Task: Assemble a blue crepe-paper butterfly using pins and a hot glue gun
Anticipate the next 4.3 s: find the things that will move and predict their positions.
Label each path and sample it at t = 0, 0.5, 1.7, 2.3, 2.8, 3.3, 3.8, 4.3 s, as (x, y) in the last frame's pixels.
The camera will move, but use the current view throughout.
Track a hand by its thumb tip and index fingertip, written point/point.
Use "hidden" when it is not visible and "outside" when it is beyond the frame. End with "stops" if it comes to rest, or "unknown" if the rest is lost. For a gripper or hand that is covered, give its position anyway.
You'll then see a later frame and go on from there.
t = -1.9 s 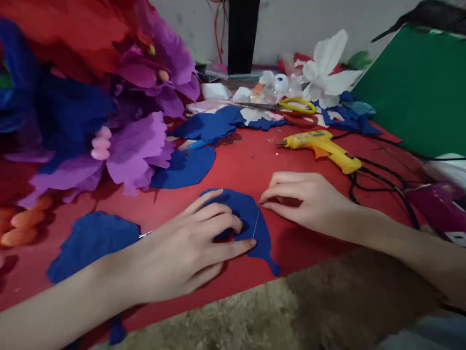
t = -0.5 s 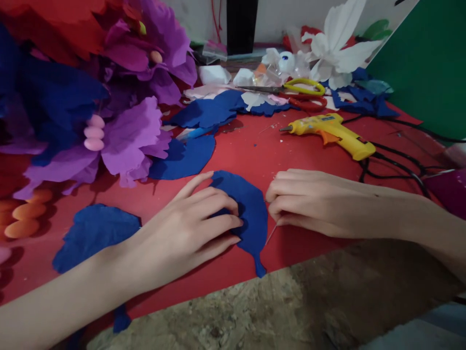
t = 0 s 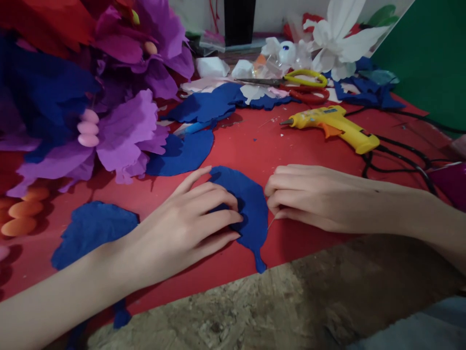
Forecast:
blue crepe-paper butterfly wing: (246, 202) (250, 214) (243, 214) (244, 213) (244, 212) (247, 214) stops
thin metal pin: (271, 223) (260, 213) (279, 240) (266, 209) (266, 205) (267, 204) (268, 213) (269, 214)
left hand: (238, 226)/(240, 225) (262, 243)/(252, 216) (231, 207)/(228, 211) (231, 209)/(237, 211) (230, 208)/(240, 211) (224, 215)/(250, 207) stops
right hand: (271, 210)/(278, 218) (263, 207)/(266, 213) (283, 222)/(276, 236) (269, 195)/(253, 193) (267, 226)/(255, 193) (268, 226)/(261, 188) (270, 237)/(259, 192) (270, 236)/(262, 194)

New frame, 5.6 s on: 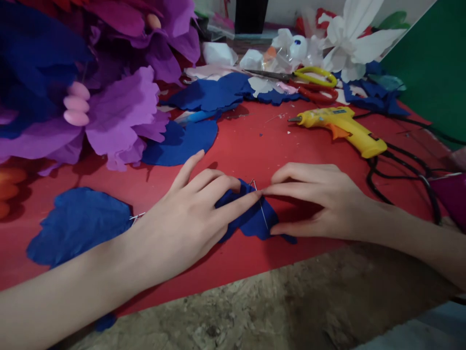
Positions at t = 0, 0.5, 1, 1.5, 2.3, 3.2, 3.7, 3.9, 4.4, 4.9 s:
yellow hot glue gun: (339, 123) (339, 123) (339, 123) (339, 123) (339, 123) (339, 123) (339, 123) (336, 121) (346, 117) (324, 161)
left hand: (229, 209)/(255, 195) (226, 206)/(246, 197) (213, 200)/(247, 201) (254, 221)/(255, 186) (254, 222)/(256, 194) (258, 231)/(255, 185) (256, 229)/(255, 189) (257, 229)/(255, 190) (260, 228)/(256, 189) (260, 228)/(251, 192)
right hand: (267, 228)/(261, 201) (268, 232)/(256, 204) (275, 228)/(260, 203) (279, 225)/(252, 215) (280, 225)/(249, 219) (281, 223)/(251, 217) (355, 124)/(353, 114) (344, 142)/(344, 133) (352, 144)/(348, 125) (315, 191)/(338, 174)

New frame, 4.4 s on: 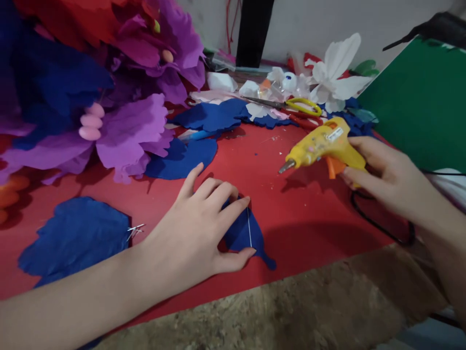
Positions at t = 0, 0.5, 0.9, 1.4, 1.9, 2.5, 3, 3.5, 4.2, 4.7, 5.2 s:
yellow hot glue gun: (326, 146) (306, 184) (301, 188) (300, 190) (305, 181) (305, 175) (304, 184) (305, 194) (306, 193) (298, 188) (298, 180)
left hand: (252, 243)/(250, 204) (252, 242)/(245, 208) stops
right hand: (333, 168)/(330, 151) (302, 208)/(322, 194) (304, 208)/(332, 206) (308, 205)/(337, 210) (310, 198)/(320, 194) (306, 192)/(320, 188) (300, 205)/(343, 201) (306, 219)/(339, 206) (307, 218)/(331, 202) (299, 214)/(340, 204) (296, 202)/(340, 199)

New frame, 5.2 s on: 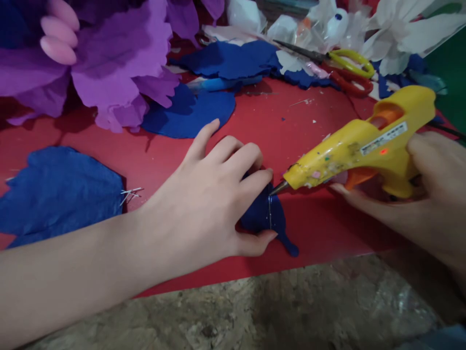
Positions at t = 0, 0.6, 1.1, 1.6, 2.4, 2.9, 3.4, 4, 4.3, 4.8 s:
blue crepe-paper butterfly wing: (258, 211) (259, 211) (258, 210) (257, 209) (257, 202) (280, 193) (247, 195) (244, 196) (244, 197) (246, 200)
thin metal pin: (270, 207) (270, 206) (271, 206) (271, 205) (279, 200) (302, 201) hidden hidden hidden hidden
yellow hot glue gun: (368, 144) (367, 156) (363, 141) (356, 158) (367, 117) (355, 122) (375, 118) stops
left hand: (274, 222)/(262, 185) (273, 228)/(262, 184) (272, 228)/(262, 183) (273, 230)/(268, 180) (267, 223)/(276, 171) (227, 207)/(267, 165) (269, 310)/(265, 204) (273, 309)/(277, 216) (271, 305)/(279, 222) (267, 304)/(282, 221)
right hand: (338, 180)/(402, 181) (340, 194)/(381, 181) (336, 179)/(358, 154) (350, 193)/(365, 163) (354, 138)/(375, 128) (352, 133)/(365, 128) (379, 134)/(378, 121) (312, 233)/(267, 207) (301, 227)/(266, 193) (298, 229)/(269, 202)

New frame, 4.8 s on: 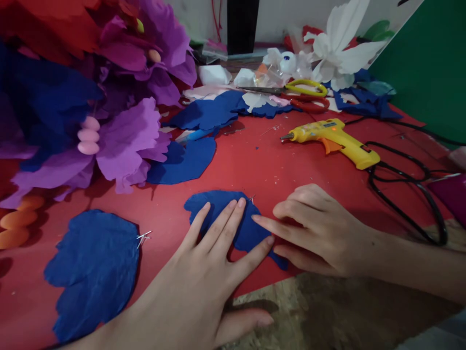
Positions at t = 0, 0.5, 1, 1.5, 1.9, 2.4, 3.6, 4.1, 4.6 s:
blue crepe-paper butterfly wing: (239, 224) (237, 221) (238, 222) (235, 226) (233, 226) (234, 210) (224, 222) (227, 221) (220, 215)
left hand: (270, 318)/(270, 237) (277, 317)/(247, 232) (276, 321)/(253, 234) (224, 189)/(229, 204) (230, 196)/(227, 184) (236, 198)/(217, 223) (232, 196)/(242, 200) (237, 199)/(242, 205) (236, 191)/(235, 194)
right hand: (275, 244)/(255, 223) (272, 251)/(253, 220) (280, 270)/(261, 246) (259, 194)/(252, 195) (238, 195)/(238, 197) (234, 188)/(239, 197) (242, 193)/(240, 200) (238, 191)/(239, 199) (234, 189)/(236, 199)

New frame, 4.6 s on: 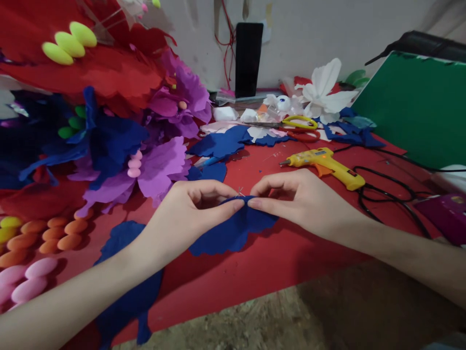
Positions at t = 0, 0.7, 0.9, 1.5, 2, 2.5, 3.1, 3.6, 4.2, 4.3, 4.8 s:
blue crepe-paper butterfly wing: (234, 224) (217, 210) (222, 215) (230, 227) (216, 226) (161, 185) (180, 176) (223, 202) (240, 201) stops
left hand: (246, 206)/(246, 208) (220, 180)/(221, 182) (228, 187)/(230, 188) (242, 220)/(236, 225) (212, 189)/(212, 192) (177, 171)/(185, 178) (181, 157)/(192, 175) (222, 188)/(214, 203) (229, 181)/(226, 194) (231, 184)/(230, 192) (229, 180)/(222, 202)
right hand: (244, 204)/(246, 212) (252, 206)/(260, 212) (247, 209)/(250, 208) (243, 207)/(242, 213) (230, 209)/(235, 207) (172, 250)/(172, 243) (211, 195)/(215, 206) (242, 180)/(245, 184) (242, 195)/(240, 206) (242, 195)/(242, 207) (242, 200)/(241, 207)

